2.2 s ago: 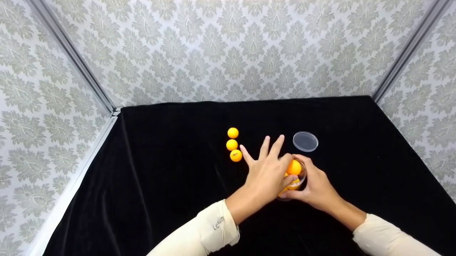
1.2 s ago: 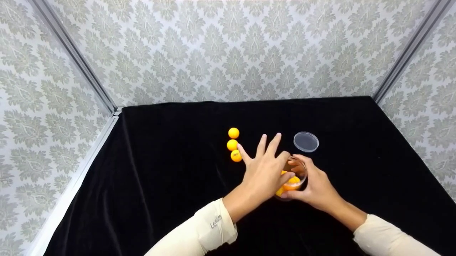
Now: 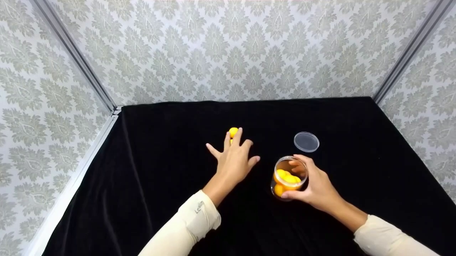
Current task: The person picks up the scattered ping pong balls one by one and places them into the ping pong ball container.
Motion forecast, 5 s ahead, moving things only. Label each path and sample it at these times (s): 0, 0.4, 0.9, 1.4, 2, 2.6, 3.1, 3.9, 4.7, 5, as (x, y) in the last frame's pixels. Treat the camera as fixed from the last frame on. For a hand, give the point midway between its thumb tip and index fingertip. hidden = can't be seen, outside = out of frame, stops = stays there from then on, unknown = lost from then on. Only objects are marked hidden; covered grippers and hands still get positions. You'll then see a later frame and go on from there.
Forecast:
orange ping pong ball: (237, 155) (237, 155) (237, 155) (238, 155) (237, 155) (237, 154) (246, 151) (274, 153) (292, 165) (296, 167)
left hand: (251, 150) (242, 151) (237, 152) (236, 153) (235, 154) (234, 153) (243, 151) (270, 153) (287, 165) (290, 166)

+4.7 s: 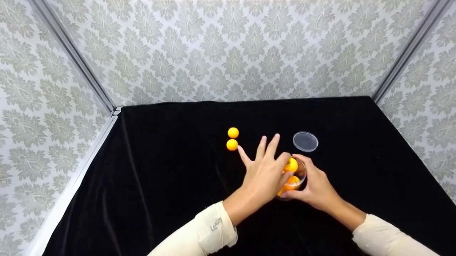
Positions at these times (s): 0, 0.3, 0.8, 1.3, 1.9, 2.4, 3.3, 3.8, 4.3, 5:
left hand: (286, 164) (289, 165) (289, 165) (288, 165) (276, 150) (258, 139) (233, 141) (228, 143) (228, 143) (233, 143)

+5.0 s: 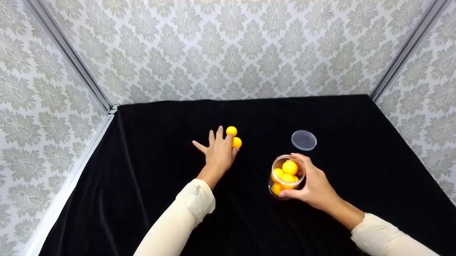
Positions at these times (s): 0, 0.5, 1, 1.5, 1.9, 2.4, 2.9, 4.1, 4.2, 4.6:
orange ping pong ball: (236, 143) (257, 143) (280, 151) (283, 157) (285, 162) (281, 167) stops
left hand: (231, 142) (252, 142) (274, 151) unknown

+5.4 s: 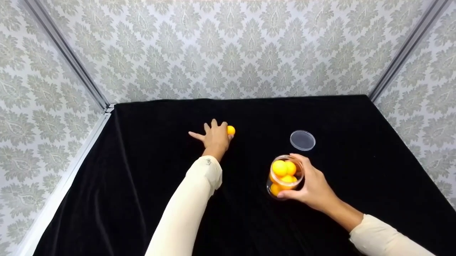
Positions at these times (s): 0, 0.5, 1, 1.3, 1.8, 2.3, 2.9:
orange ping pong ball: (230, 131) (239, 129) (258, 137) (270, 142) (286, 155) (295, 163) (296, 170)
left hand: (225, 130) (234, 128) (254, 135) (265, 141) (281, 155) (290, 162) (284, 158)

